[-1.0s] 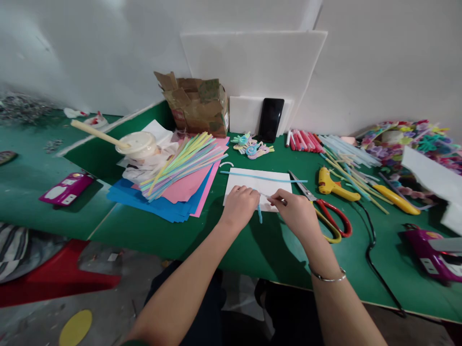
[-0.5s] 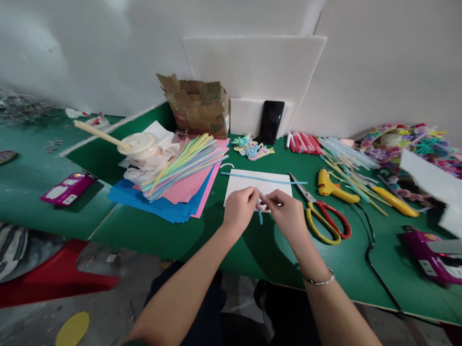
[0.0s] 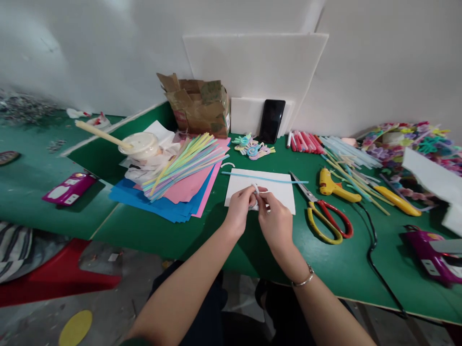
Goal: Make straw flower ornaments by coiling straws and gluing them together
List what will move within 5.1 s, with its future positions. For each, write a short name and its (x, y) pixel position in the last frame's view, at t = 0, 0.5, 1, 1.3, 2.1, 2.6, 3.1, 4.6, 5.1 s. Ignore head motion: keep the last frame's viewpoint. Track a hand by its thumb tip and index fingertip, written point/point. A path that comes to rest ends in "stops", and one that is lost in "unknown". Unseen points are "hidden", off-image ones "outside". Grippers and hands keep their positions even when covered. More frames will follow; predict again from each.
light blue coiled straw: (257, 197) (260, 208) (258, 200) (259, 201) (257, 202) (261, 202) stops
pale pinkish-white straw: (256, 190) (257, 191) (274, 203) (272, 215) (254, 225) (256, 228) (260, 232) stops
left hand: (255, 188)/(255, 202) (256, 186)/(266, 191) (248, 192)/(251, 185) (250, 201)/(256, 192) (250, 202)/(260, 198) (257, 205)/(256, 202) (258, 206)/(265, 204) (259, 204)/(266, 200) (260, 204)/(266, 201)
right hand: (260, 198)/(256, 197) (263, 197)/(256, 197) (272, 191)/(267, 194) (268, 196)/(269, 199) (257, 207)/(260, 212) (258, 211)/(261, 212) (260, 214)/(263, 215) (261, 203)/(262, 200) (261, 203)/(262, 202)

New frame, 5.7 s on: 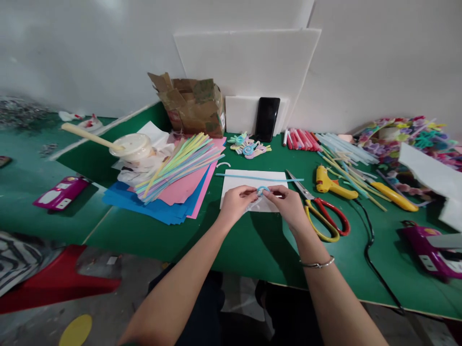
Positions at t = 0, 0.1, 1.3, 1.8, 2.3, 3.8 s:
pale pinkish-white straw: (253, 202) (253, 203) (257, 199) (257, 195) (255, 187) (248, 185)

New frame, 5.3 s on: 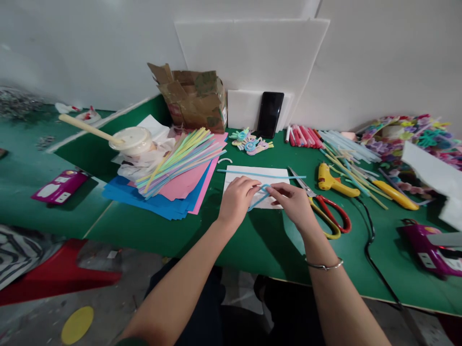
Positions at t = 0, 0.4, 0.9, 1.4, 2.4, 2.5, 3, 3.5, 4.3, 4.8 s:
light blue coiled straw: (265, 190) (263, 191) (263, 189) (261, 188) (260, 188) (261, 188) (256, 187) stops
right hand: (266, 188)/(266, 191) (264, 188)/(264, 190) (264, 185)/(264, 187) (265, 186)/(260, 185) (263, 187)/(264, 188) (263, 187)/(264, 188) (259, 187)/(260, 190) (260, 186)/(258, 186) (257, 188)/(259, 190) (256, 189)/(257, 191)

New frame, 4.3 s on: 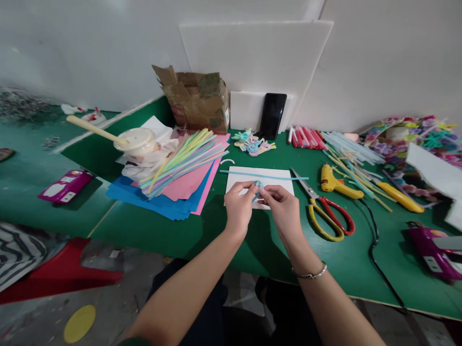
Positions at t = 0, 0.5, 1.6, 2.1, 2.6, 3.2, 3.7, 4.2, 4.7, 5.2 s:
light blue coiled straw: (258, 186) (258, 187) (264, 188) (265, 189) (276, 181) (265, 187) (263, 194) (266, 193) (264, 197) (265, 199)
pale pinkish-white straw: (256, 186) (256, 185) (258, 184) (259, 185) (256, 179) (251, 167) (268, 175) (262, 172) (273, 183) (276, 184)
left hand: (256, 184)/(257, 185) (257, 184)/(258, 184) (259, 184)/(262, 186) (259, 184)/(261, 186) (260, 186)/(266, 184) (255, 183)/(263, 182) (257, 188)/(262, 192) (257, 188)/(266, 186) (259, 195)/(267, 196) (256, 195)/(270, 187)
right hand: (260, 189)/(262, 191) (259, 190)/(260, 192) (266, 188)/(266, 187) (267, 188)/(268, 188) (277, 182)/(277, 182) (268, 187)/(267, 187) (264, 192)/(264, 195) (268, 190)/(268, 193) (265, 196)/(264, 198) (264, 196)/(264, 200)

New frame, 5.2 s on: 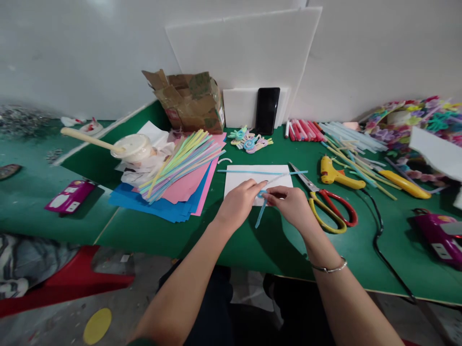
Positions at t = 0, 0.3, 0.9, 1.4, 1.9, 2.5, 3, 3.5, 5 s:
light blue coiled straw: (263, 196) (264, 197) (262, 196) (260, 188) (260, 185) (259, 181) (260, 182) (262, 182) (265, 195)
pale pinkish-white straw: (274, 181) (276, 186) (272, 184) (262, 171) (257, 167) (248, 167) (250, 167) (249, 170) (260, 191)
left hand: (254, 193)/(268, 184) (253, 194)/(268, 188) (258, 193)/(265, 192) (255, 186)/(261, 180) (253, 182)/(257, 177) (254, 180)/(254, 176) (255, 182)/(255, 176) (256, 183)/(256, 178) (256, 195)/(268, 194)
right hand: (262, 193)/(263, 197) (262, 195)/(262, 198) (259, 195)/(262, 197) (264, 188)/(264, 189) (261, 189)/(262, 189) (261, 185)/(262, 186) (261, 185)/(262, 184) (262, 184)/(261, 183) (259, 194)/(264, 200)

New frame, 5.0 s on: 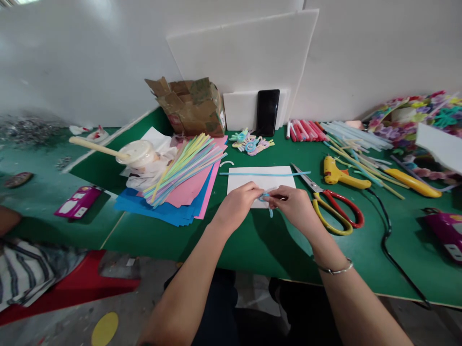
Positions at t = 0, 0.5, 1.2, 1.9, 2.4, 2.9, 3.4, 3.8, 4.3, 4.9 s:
light blue coiled straw: (267, 197) (272, 194) (267, 190) (267, 186) (263, 184) stops
pale pinkish-white straw: (263, 193) (265, 196) (259, 183) (256, 180) (253, 180) (252, 180) (247, 178) (249, 179) stops
left hand: (258, 197)/(271, 196) (262, 200)/(272, 201) (258, 190)/(261, 195) (261, 187)/(263, 188) (260, 184)/(259, 187) (261, 183)/(262, 187) (257, 182)/(259, 185) (257, 184)/(259, 186) stops
right hand: (261, 196)/(266, 202) (269, 198)/(265, 205) (269, 190)/(268, 188) (273, 182)/(271, 184) (270, 184)/(268, 185) (270, 184)/(269, 184) (265, 187)/(265, 183) (263, 188)/(265, 187) stops

